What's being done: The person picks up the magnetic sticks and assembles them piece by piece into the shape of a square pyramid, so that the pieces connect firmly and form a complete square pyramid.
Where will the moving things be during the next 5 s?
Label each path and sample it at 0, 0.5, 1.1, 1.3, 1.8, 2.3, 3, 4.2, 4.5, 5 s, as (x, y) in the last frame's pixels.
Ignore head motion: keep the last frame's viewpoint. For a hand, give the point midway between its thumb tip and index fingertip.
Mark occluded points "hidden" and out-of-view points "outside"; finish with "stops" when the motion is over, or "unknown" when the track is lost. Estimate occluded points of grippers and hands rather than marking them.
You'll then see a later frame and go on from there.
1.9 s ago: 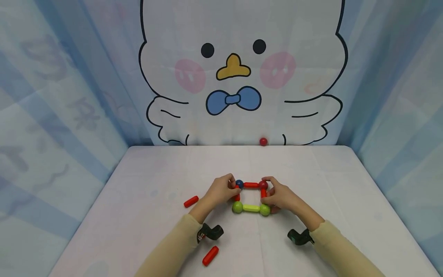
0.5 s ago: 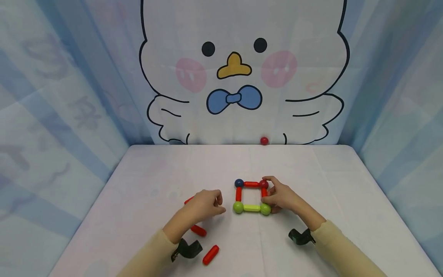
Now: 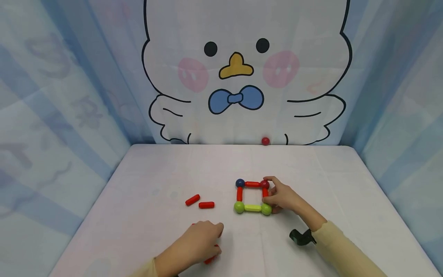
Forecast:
red magnetic stick: (210, 259) (218, 250) (230, 228) (235, 213) (240, 198) (240, 200) (240, 200) (252, 212) (255, 214) (260, 214)
red magnetic stick: (196, 228) (196, 228) (196, 228) (196, 228) hidden hidden hidden (208, 218) (216, 205) (230, 194)
left hand: (221, 245) (224, 250) (235, 229) (241, 213) (244, 198) (242, 201) (219, 225) (214, 220) (223, 205) (235, 195)

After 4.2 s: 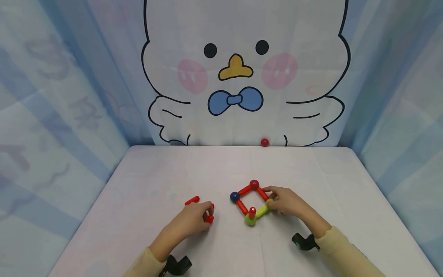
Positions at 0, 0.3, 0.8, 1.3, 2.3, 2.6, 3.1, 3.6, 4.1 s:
red magnetic stick: (252, 213) (255, 215) (260, 215) (264, 212) (271, 208) (272, 208) (273, 204) (271, 198) (269, 195)
red magnetic stick: (208, 219) (216, 206) (230, 196) (234, 202) (240, 206) (240, 206) (244, 213) (252, 219) (254, 218)
red magnetic stick: (211, 206) (211, 206) (211, 206) (211, 206) (211, 206) (211, 206) (211, 205) (230, 196) (232, 201)
left hand: (214, 221) (223, 206) (234, 196) (237, 203) (241, 211) (227, 205) (213, 204) (231, 196) (234, 202)
right hand: (266, 198) (264, 196) (261, 194) (259, 192) (268, 212) (267, 210) (268, 207) (266, 202) (269, 199)

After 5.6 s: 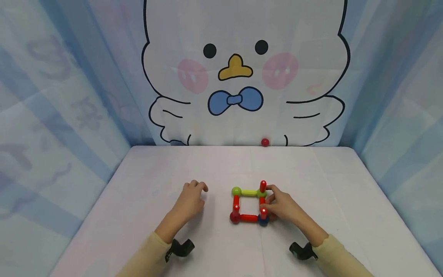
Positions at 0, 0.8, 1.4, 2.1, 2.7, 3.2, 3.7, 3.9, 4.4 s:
red magnetic stick: (264, 213) (262, 214) (262, 214) (262, 214) (261, 213) (255, 206) stops
red magnetic stick: hidden (212, 190) (229, 183) (233, 185) stops
left hand: (207, 196) (217, 192) (231, 182) (232, 190) (236, 212) (241, 208) (239, 200) (232, 188) (236, 186)
right hand: (264, 197) (263, 197) (261, 197) (268, 208) (261, 212) (257, 207) (259, 199) (264, 187) (261, 186)

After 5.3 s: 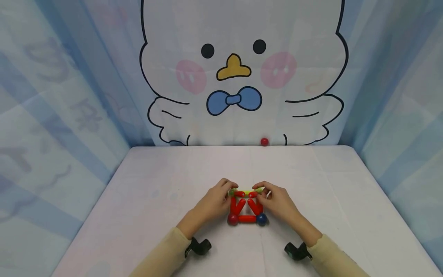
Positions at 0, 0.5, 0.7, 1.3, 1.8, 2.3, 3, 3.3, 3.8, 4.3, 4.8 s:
red magnetic ball: (264, 142) (264, 142) (264, 142) (264, 142) (264, 142) (264, 140) (265, 140) (258, 144) (250, 168) (245, 194) (246, 196)
left hand: (237, 192) (237, 204) (237, 204) (236, 204) (236, 204) (236, 204) (236, 204) (236, 203) (236, 204) (236, 205) (242, 201)
right hand: (257, 192) (271, 172) (272, 166) (267, 153) (262, 147) (263, 145) (268, 147) (263, 151) (256, 174) (249, 196) (248, 196)

